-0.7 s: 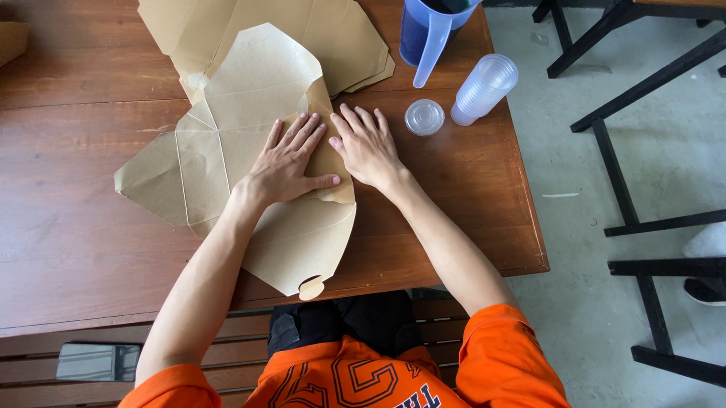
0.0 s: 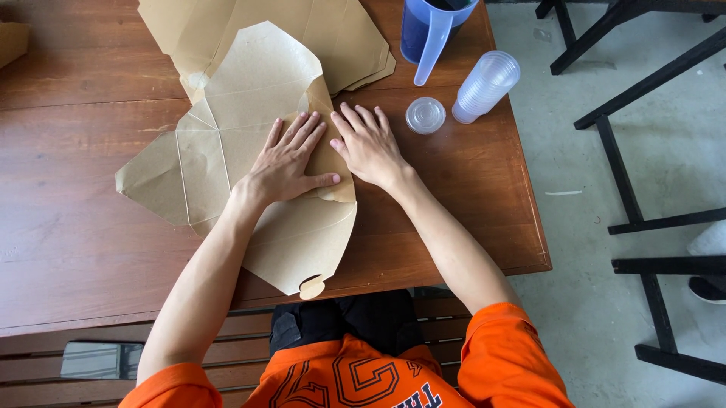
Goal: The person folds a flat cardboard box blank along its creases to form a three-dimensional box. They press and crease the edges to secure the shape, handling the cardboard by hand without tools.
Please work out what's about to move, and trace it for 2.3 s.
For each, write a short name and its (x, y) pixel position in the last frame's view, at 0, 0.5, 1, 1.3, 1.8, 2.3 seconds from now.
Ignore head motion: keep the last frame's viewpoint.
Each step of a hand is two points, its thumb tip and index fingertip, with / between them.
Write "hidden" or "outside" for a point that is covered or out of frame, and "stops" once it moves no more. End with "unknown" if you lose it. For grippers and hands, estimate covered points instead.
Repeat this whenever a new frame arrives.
right hand: (334, 141)/(333, 115) (350, 181)/(362, 162) (351, 179)/(358, 171) (351, 180)/(352, 179) (364, 186)/(352, 182) (367, 202)/(351, 183)

